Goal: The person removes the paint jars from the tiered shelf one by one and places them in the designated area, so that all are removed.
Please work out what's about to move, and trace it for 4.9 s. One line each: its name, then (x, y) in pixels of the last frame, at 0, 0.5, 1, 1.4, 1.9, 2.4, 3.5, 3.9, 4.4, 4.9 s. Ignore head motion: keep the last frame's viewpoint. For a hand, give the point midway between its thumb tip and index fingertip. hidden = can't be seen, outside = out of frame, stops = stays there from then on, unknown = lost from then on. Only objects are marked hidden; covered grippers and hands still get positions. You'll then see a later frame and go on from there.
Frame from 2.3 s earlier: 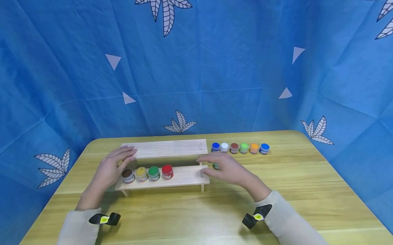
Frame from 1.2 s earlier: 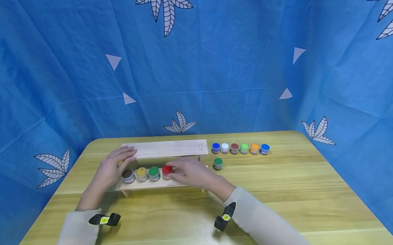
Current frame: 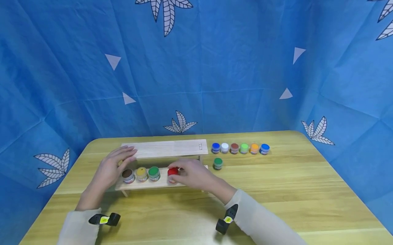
red-lidded paint jar: (173, 174) (186, 175) (202, 171) (213, 166) (222, 160) (228, 159) (229, 163) stops
right hand: (170, 173) (183, 173) (200, 169) (211, 163) (220, 158) (225, 156) (227, 160) (227, 160) (224, 158) (214, 164)

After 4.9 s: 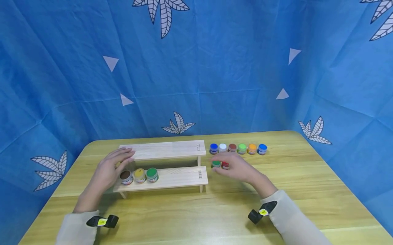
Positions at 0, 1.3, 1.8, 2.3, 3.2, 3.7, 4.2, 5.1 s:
green-lidded paint jar: (152, 175) (152, 175) (152, 175) (152, 174) (170, 172) (186, 170) (200, 168) (222, 162)
right hand: (212, 165) (160, 169) (151, 170) (150, 174) (168, 170) (183, 167) (197, 165) (219, 159)

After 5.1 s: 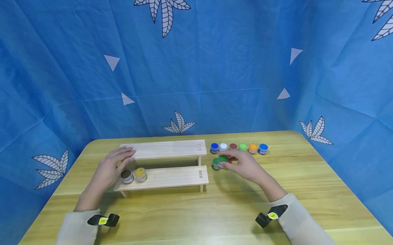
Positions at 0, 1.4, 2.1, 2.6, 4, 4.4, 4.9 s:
green-lidded paint jar: (222, 162) (239, 162) stops
right hand: (219, 159) (237, 159) (236, 160) (234, 156) (182, 175) (164, 176) (148, 172)

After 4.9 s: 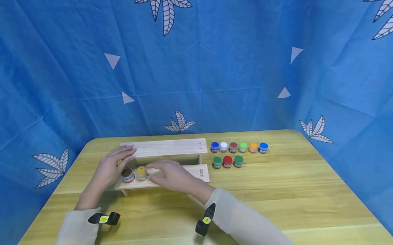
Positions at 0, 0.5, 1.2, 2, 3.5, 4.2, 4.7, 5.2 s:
yellow-lidded paint jar: (141, 173) (141, 172) (142, 175) (156, 176) (205, 170) (221, 165) (231, 161) (244, 154)
right hand: (149, 171) (140, 169) (139, 175) (152, 176) (200, 168) (217, 163) (227, 159) (240, 152)

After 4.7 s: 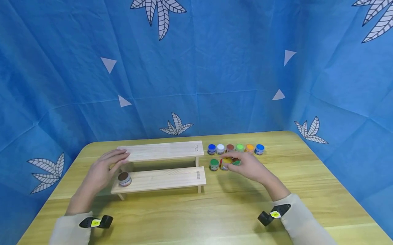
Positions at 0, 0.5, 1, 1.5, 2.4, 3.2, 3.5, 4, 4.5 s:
yellow-lidded paint jar: (227, 163) (240, 156) (247, 157) (248, 161) stops
right hand: (223, 161) (236, 153) (244, 154) (245, 159) (244, 159) (234, 157) (227, 159) (213, 169) (191, 177)

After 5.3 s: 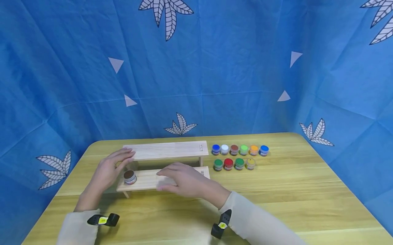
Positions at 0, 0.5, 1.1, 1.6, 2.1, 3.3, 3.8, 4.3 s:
dark brown-lidded paint jar: (130, 177) (130, 177) (130, 177) (129, 177) (134, 180) (169, 179) (192, 174) (210, 172)
right hand: (159, 180) (142, 178) (131, 175) (128, 177) (132, 179) (167, 176) (190, 171) (209, 169)

